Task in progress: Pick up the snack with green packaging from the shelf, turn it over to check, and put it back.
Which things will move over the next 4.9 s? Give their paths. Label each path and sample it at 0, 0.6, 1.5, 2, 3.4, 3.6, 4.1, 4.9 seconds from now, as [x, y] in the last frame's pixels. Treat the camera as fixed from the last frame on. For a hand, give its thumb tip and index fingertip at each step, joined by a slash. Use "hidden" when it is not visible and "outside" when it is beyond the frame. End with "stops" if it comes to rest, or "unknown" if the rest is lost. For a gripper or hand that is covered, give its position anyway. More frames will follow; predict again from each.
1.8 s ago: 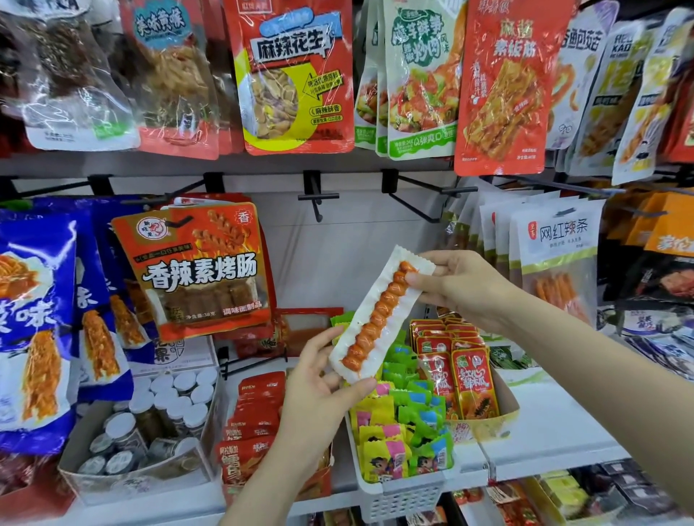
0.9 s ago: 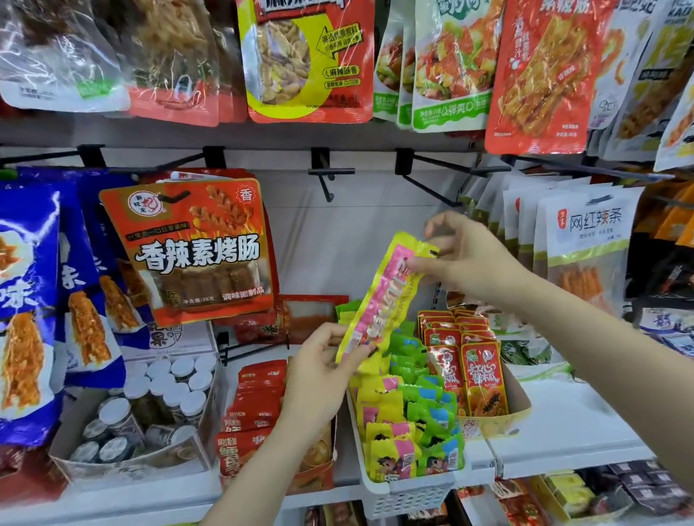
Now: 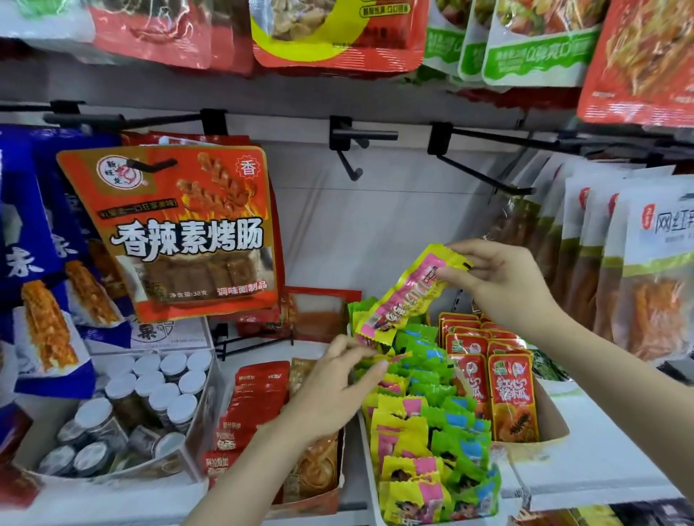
yellow and pink sausage snack packet: [410, 295] [375, 324] [364, 319] hidden hidden hidden hidden hidden
yellow and pink sausage snack packet: hidden hidden hidden [385, 303] [429, 325] [405, 326] [412, 310] [450, 259]
left hand: [385, 364]/[383, 355] [377, 359]/[384, 358] [379, 363]/[377, 333] [375, 357]/[376, 350] [404, 402]/[394, 359] [390, 387]/[365, 339] [347, 336]/[406, 354] [363, 337]/[354, 315]
right hand: [434, 273]/[438, 254] [373, 308]/[375, 290] [375, 327]/[367, 314] [405, 270]/[418, 268] [482, 261]/[455, 259] [463, 271]/[441, 271] [458, 266]/[451, 238] [483, 252]/[485, 229]

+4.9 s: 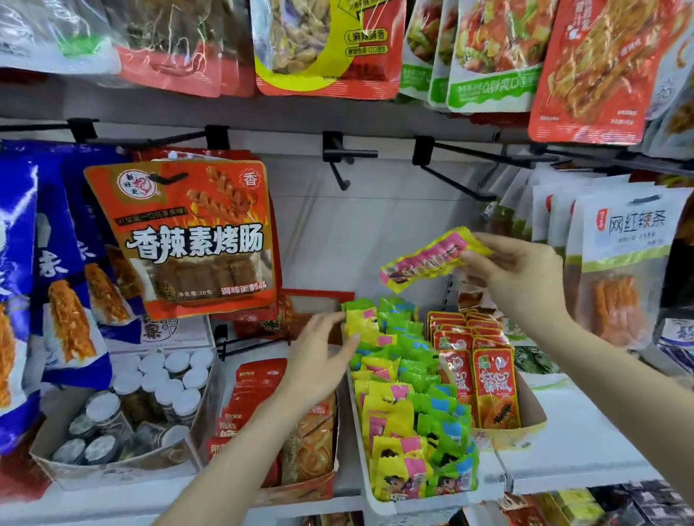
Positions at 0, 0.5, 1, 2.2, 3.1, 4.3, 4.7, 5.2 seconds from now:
yellow and pink sausage snack packet: [432, 259] [402, 282] [359, 327] hidden hidden hidden hidden hidden
yellow and pink sausage snack packet: hidden hidden hidden [409, 287] [426, 339] [400, 323] [425, 258] [386, 284]
left hand: [355, 333]/[347, 313] [375, 336]/[370, 338] [364, 342]/[369, 358] [375, 350]/[350, 316] [366, 378]/[399, 369] [371, 346]/[362, 325] [356, 320]/[343, 307] [376, 335]/[370, 334]
right hand: [461, 253]/[461, 232] [432, 265]/[430, 247] [358, 320]/[359, 317] [452, 228]/[455, 234] [462, 252]/[461, 258] [463, 259]/[430, 261] [457, 251]/[456, 239] [409, 271]/[405, 262]

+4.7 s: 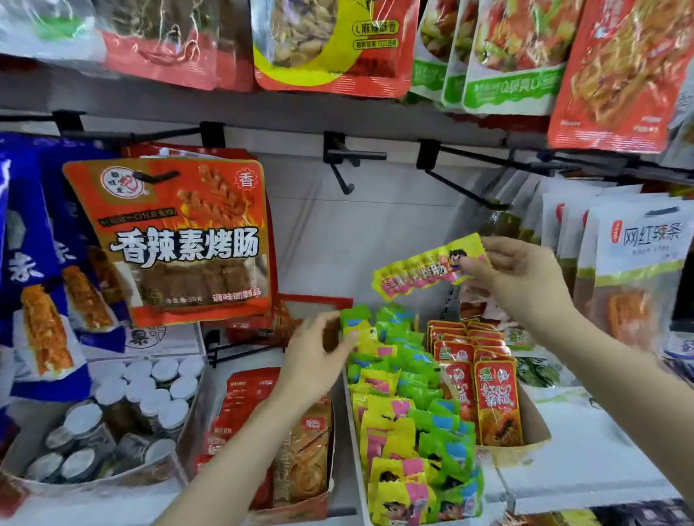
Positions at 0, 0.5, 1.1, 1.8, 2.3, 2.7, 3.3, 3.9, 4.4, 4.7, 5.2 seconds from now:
yellow and pink sausage snack packet: [429, 267] [388, 294] [356, 333] [360, 338] hidden hidden hidden hidden hidden hidden hidden
green and blue sausage snack packet: hidden hidden hidden [355, 318] [420, 287] [420, 344] [424, 354] [438, 370] [397, 329] [403, 285] [399, 267]
left hand: [355, 330]/[341, 315] [375, 346]/[368, 344] [362, 355]/[364, 355] [365, 350]/[364, 325] [385, 355]/[356, 312] [364, 405]/[359, 405] [401, 429]/[422, 391] [396, 415]/[384, 368] [385, 378]/[371, 350] [367, 332]/[356, 312] [386, 328]/[367, 307]
right hand: [462, 260]/[462, 247] [411, 279]/[408, 270] [360, 336]/[362, 324] [362, 320]/[362, 311] [455, 247]/[457, 244] [470, 283]/[477, 277] [468, 269]/[456, 263] [468, 310]/[457, 270] [467, 270]/[448, 269] [444, 256]/[440, 245] [431, 256]/[434, 240]

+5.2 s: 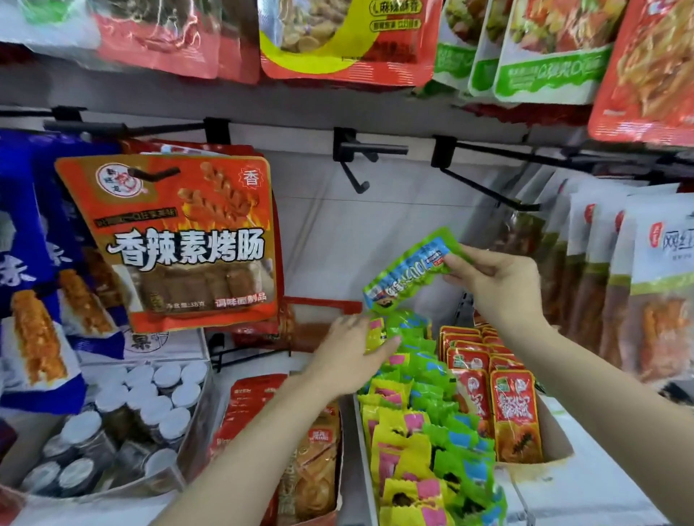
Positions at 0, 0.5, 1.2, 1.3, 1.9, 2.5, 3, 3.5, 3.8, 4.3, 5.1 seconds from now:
green and blue sausage snack packet: [412, 271] [380, 308] [363, 323] [363, 323] hidden hidden hidden hidden hidden hidden hidden
green and blue sausage snack packet: hidden hidden hidden hidden [427, 279] [450, 363] [468, 391] [455, 374] [436, 361] [429, 366] [411, 265]
left hand: [397, 335]/[377, 313] [379, 351]/[377, 349] [379, 351]/[378, 341] [377, 354]/[378, 341] [388, 352]/[350, 312] [379, 437]/[367, 428] [391, 446]/[402, 480] [428, 472]/[428, 425] [364, 414]/[412, 405] [402, 437]/[383, 381] [388, 328]/[381, 323]
right hand: [447, 260]/[450, 243] [397, 287]/[395, 273] [375, 300]/[377, 300] [372, 313]/[372, 295] [464, 246]/[467, 247] [513, 294]/[528, 302] [509, 298]/[478, 308] [489, 295]/[495, 224] [497, 287]/[479, 270] [506, 257]/[457, 264] [423, 254]/[422, 243]

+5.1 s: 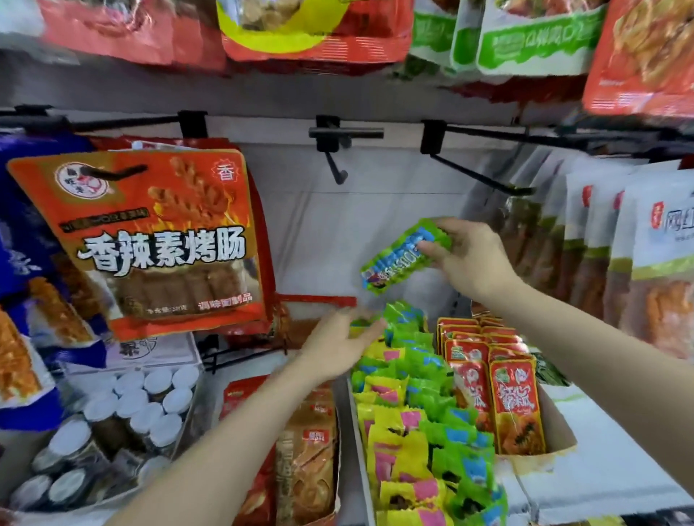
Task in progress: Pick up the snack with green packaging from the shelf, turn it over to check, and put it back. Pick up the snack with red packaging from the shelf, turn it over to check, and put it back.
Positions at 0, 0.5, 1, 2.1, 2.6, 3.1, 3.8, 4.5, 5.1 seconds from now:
green and blue sausage snack packet: [403, 257] [365, 306] [365, 319] hidden hidden hidden hidden hidden hidden
green and blue sausage snack packet: hidden hidden hidden [479, 525] outside [593, 507] [530, 506] outside [534, 512]
left hand: [383, 322]/[376, 317] [374, 340]/[372, 331] [375, 339]/[374, 327] outside/[445, 474] outside/[430, 486] outside/[511, 509] outside outside outside
right hand: [416, 245]/[414, 233] [359, 303]/[356, 285] [373, 300]/[363, 299] outside/[492, 509] [494, 511]/[512, 510] [607, 359]/[635, 356] [580, 363]/[587, 364] [576, 444]/[564, 369] [579, 427]/[555, 354]

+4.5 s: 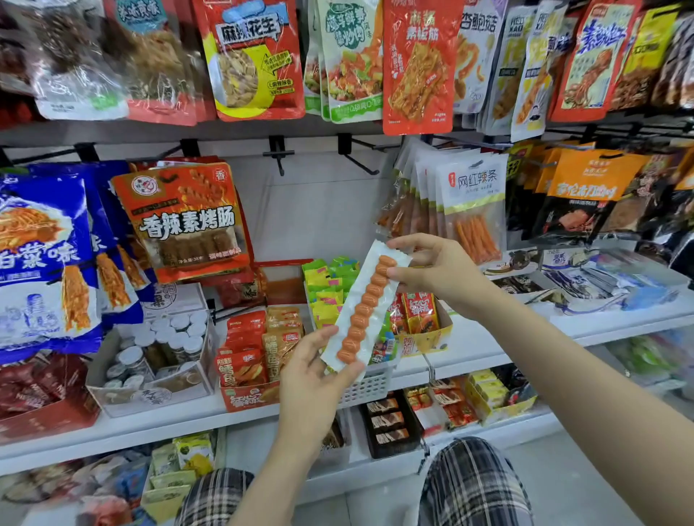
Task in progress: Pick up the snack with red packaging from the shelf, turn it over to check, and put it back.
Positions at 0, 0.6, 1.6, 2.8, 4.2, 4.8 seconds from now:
green and blue sausage snack packet: [365, 309] [371, 299] [427, 310] [375, 347] hidden hidden
left hand: [360, 365]/[340, 331] [354, 333]/[365, 324] [374, 333]/[370, 319] [368, 326]/[362, 321] [355, 356]/[341, 356] [381, 353]/[370, 331]
right hand: [386, 272]/[386, 248] [386, 265]/[380, 240] [440, 287]/[437, 272] [377, 344]/[379, 332] [407, 254]/[409, 254] [418, 245]/[390, 269]

